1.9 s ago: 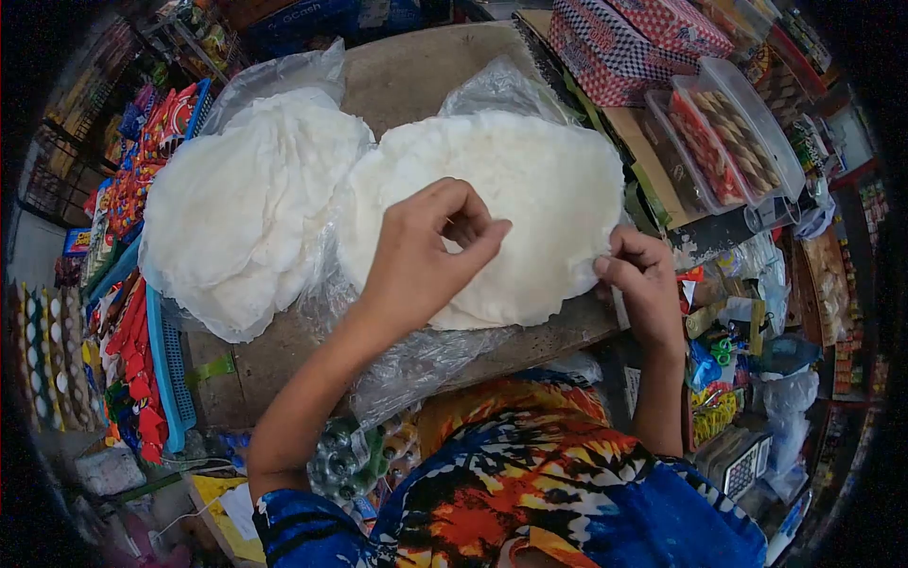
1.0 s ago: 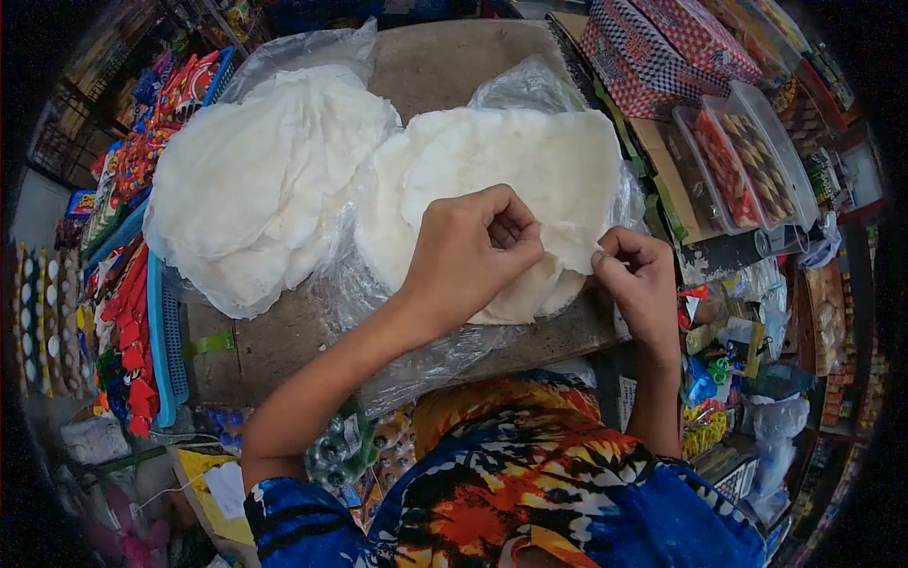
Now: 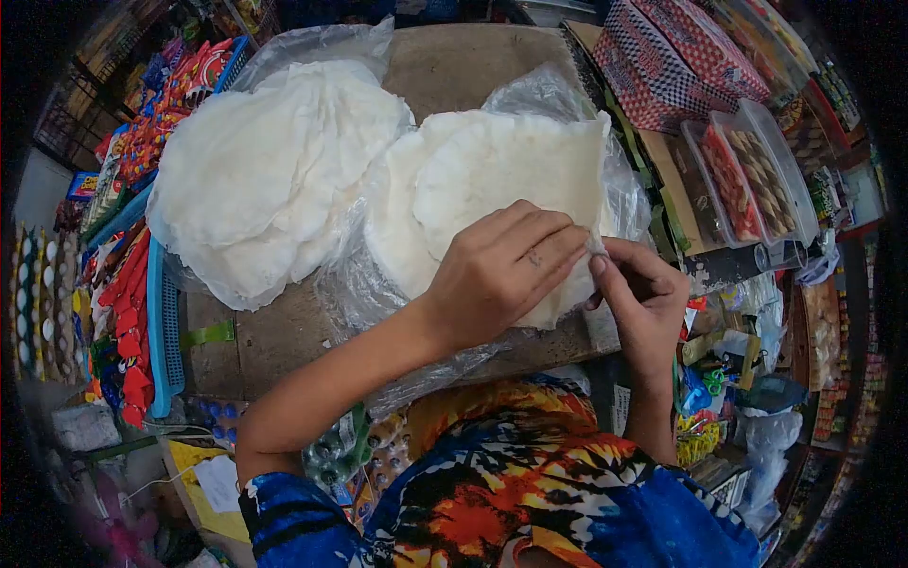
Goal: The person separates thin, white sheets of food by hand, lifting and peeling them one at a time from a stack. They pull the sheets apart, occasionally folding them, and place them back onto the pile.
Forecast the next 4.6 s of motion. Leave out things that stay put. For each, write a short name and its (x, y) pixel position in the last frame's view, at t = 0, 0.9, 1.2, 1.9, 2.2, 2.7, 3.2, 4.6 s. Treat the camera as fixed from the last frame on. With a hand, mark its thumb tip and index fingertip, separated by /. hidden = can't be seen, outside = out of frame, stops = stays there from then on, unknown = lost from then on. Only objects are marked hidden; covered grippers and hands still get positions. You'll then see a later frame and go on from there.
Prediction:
thin white round wrapper sheet: (511, 185) (499, 176) (506, 180) (488, 174) (500, 174) (489, 172) (494, 183) (499, 169)
left hand: (569, 259)/(579, 235) (559, 250)/(558, 234) (563, 253)/(570, 234) (559, 251)/(544, 229) (560, 239)/(562, 225) (550, 243)/(550, 228) (550, 258)/(554, 237) (556, 239)/(559, 225)
right hand: (595, 261)/(592, 244) (585, 264)/(579, 244) (588, 261)/(585, 246) (581, 261)/(573, 244) (587, 256)/(578, 237) (572, 256)/(564, 239) (572, 257)/(566, 241) (580, 249)/(570, 236)

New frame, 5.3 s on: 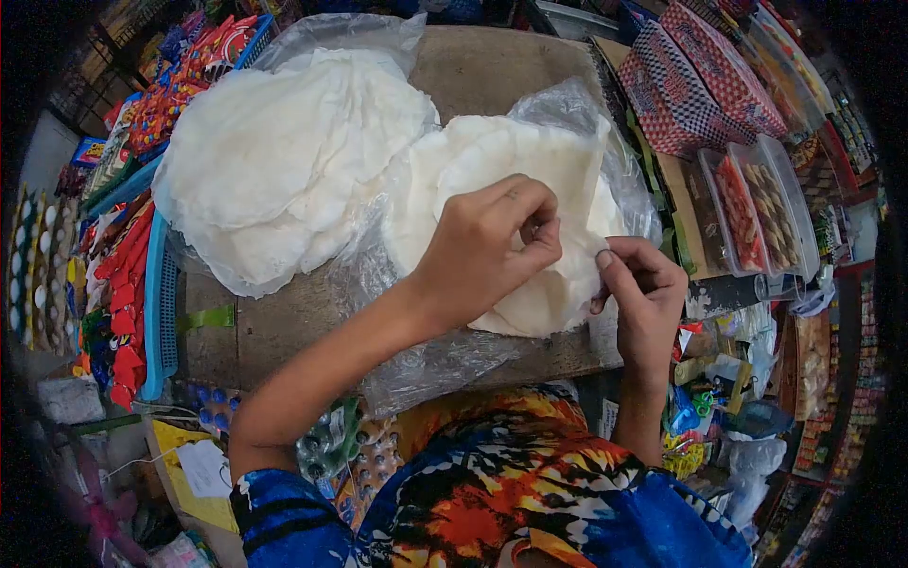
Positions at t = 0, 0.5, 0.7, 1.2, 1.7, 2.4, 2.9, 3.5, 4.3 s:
thin white round wrapper sheet: (525, 173) (523, 176) (527, 173) (531, 190) (523, 194) (526, 187) (532, 183) (524, 180) (550, 215)
left hand: (550, 238)/(548, 223) (564, 252)/(558, 241) (569, 243)/(557, 222) (558, 250)/(530, 261) (562, 273)/(543, 264) (559, 249)/(555, 232) (560, 237)/(554, 236) (555, 232)/(544, 234) (538, 220)/(531, 222)
right hand: (602, 254)/(595, 249) (600, 247)/(596, 240) (609, 242)/(599, 241) (609, 238)/(602, 236) (583, 257)/(592, 239) (589, 245)/(597, 242) (586, 244)/(612, 224) (596, 236)/(605, 231) (632, 225)/(640, 221)

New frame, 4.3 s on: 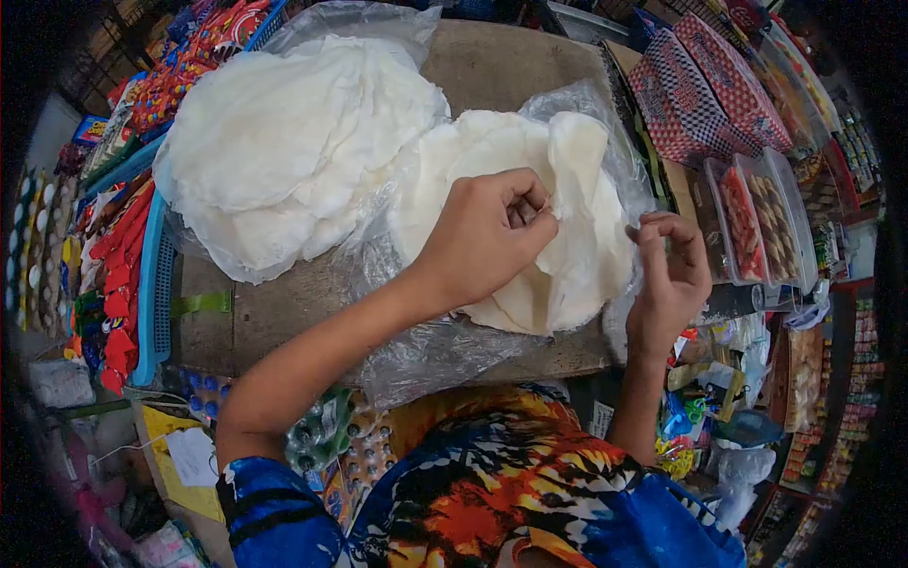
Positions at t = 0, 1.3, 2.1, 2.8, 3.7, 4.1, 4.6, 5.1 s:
thin white round wrapper sheet: (560, 213) (535, 177) (535, 177) (539, 166) (551, 176) (558, 223) (574, 207) (577, 259)
thin white round wrapper sheet: hidden hidden hidden hidden hidden (595, 238) (610, 233) (593, 278)
left hand: (549, 217)/(541, 219) (562, 237)/(557, 228) (565, 236)/(557, 229) (563, 244)/(575, 214) (575, 232)/(564, 221) (564, 210)/(546, 191) (535, 186)/(536, 153) (571, 238)/(576, 192)
right hand: (641, 228)/(648, 224) (589, 237)/(601, 218) (600, 237)/(609, 223) (594, 242)/(602, 232) (579, 221)/(596, 199) (620, 209)/(616, 214) (661, 219)/(659, 241) (606, 227)/(609, 199)

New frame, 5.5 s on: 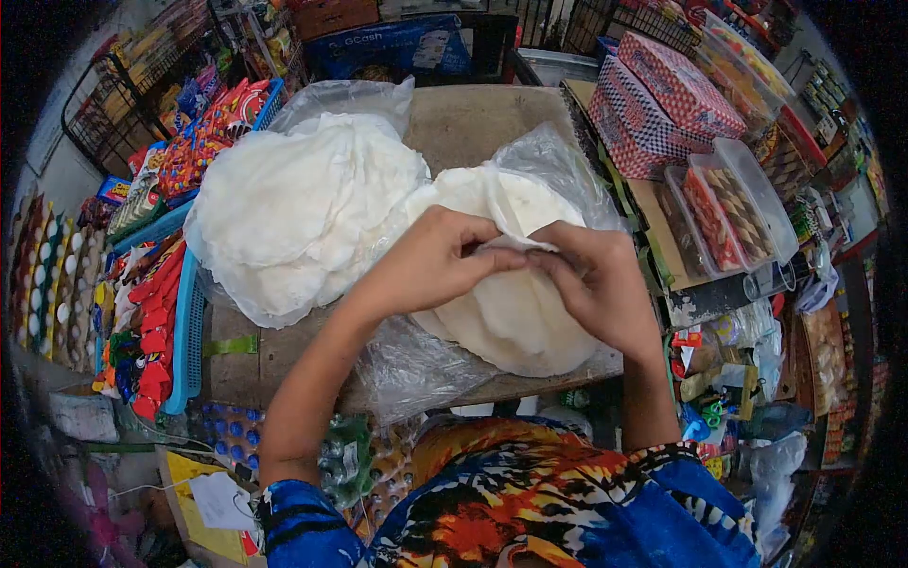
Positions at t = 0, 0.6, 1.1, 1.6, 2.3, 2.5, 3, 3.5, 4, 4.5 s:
thin white round wrapper sheet: (522, 284) (529, 289) (534, 291) (529, 297) (515, 307) (510, 305) (509, 313) (513, 312) (522, 299) (524, 294)
thin white round wrapper sheet: (532, 295) (543, 297) (548, 296) (546, 302) (532, 313) (527, 308) (527, 315) (526, 314) (539, 304) (543, 300)
left hand: (518, 264)/(503, 260) (493, 255)/(476, 263) (507, 253)/(533, 238) (522, 263)/(545, 235) (512, 281)/(542, 246) (509, 266)/(531, 237) (512, 272)/(531, 247) (515, 278)/(522, 257) (505, 243)/(507, 227) (518, 250)/(514, 236)
right hand: (546, 260)/(540, 243) (575, 244)/(573, 229) (574, 240)/(561, 242) (566, 257)/(552, 249) (547, 270)/(539, 259) (548, 266)/(538, 261) (549, 272)/(548, 263) (542, 275)/(538, 263) (557, 262)/(549, 252) (560, 264)/(550, 250)

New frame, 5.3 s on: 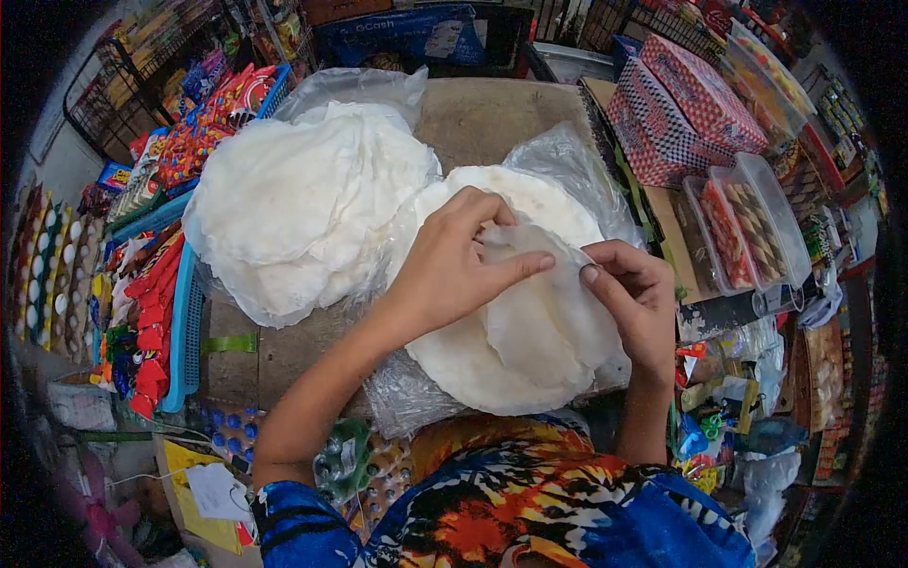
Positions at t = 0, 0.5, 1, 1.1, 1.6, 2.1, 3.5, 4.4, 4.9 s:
thin white round wrapper sheet: (539, 301) (534, 286) (542, 313) (541, 306) (536, 313) (532, 281) (510, 280) (486, 233) (440, 176)
thin white round wrapper sheet: (559, 305) (576, 289) (562, 322) (555, 314) (554, 318) (599, 268) (582, 277) (630, 226) (653, 203)
left hand: (538, 258)/(502, 236) (493, 222)/(464, 236) (542, 291)/(513, 283) (536, 278)/(504, 276) (546, 265)/(541, 261) (508, 219)/(491, 229) (503, 212)/(506, 196) (450, 147)/(432, 165) (319, 93)/(320, 87)
right hand: (586, 274)/(575, 260) (634, 243)/(629, 228) (574, 252)/(578, 235) (567, 248)/(572, 240) (561, 253)/(559, 252) (657, 191)/(655, 194) (638, 259)/(635, 243) (703, 202)/(683, 200) (754, 207)/(735, 190)

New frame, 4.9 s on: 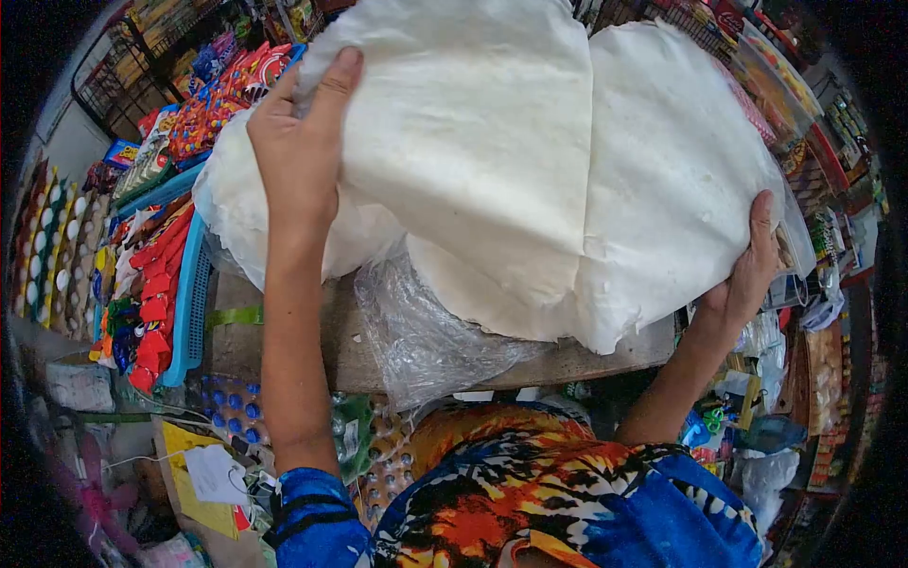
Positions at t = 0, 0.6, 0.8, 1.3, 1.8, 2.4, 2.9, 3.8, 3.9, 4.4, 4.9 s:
thin white round wrapper sheet: (461, 149) (260, 210) (246, 203) (308, 181) stops
thin white round wrapper sheet: (667, 185) (640, 276) (542, 201) (523, 217) (536, 222) (528, 228) (535, 228) (540, 227) stops
left hand: (354, 54)/(353, 51) (221, 97)/(238, 78) (204, 115)/(234, 95) (508, 155)/(490, 112) (548, 247)/(550, 196) (540, 251)/(550, 201) (554, 257)/(563, 200) (556, 263)/(562, 211) (554, 263)/(561, 208) (542, 261)/(558, 210) (516, 239)/(548, 189)
right hand: (764, 192)/(745, 177) (681, 194)/(654, 176) (670, 133)/(638, 102) (572, 223)/(566, 200) (571, 242)/(568, 232) (561, 244)/(570, 233) (558, 252)/(573, 222) (573, 234)/(575, 210) (573, 235)/(574, 209) (563, 243)/(570, 209) (570, 257)/(574, 211)

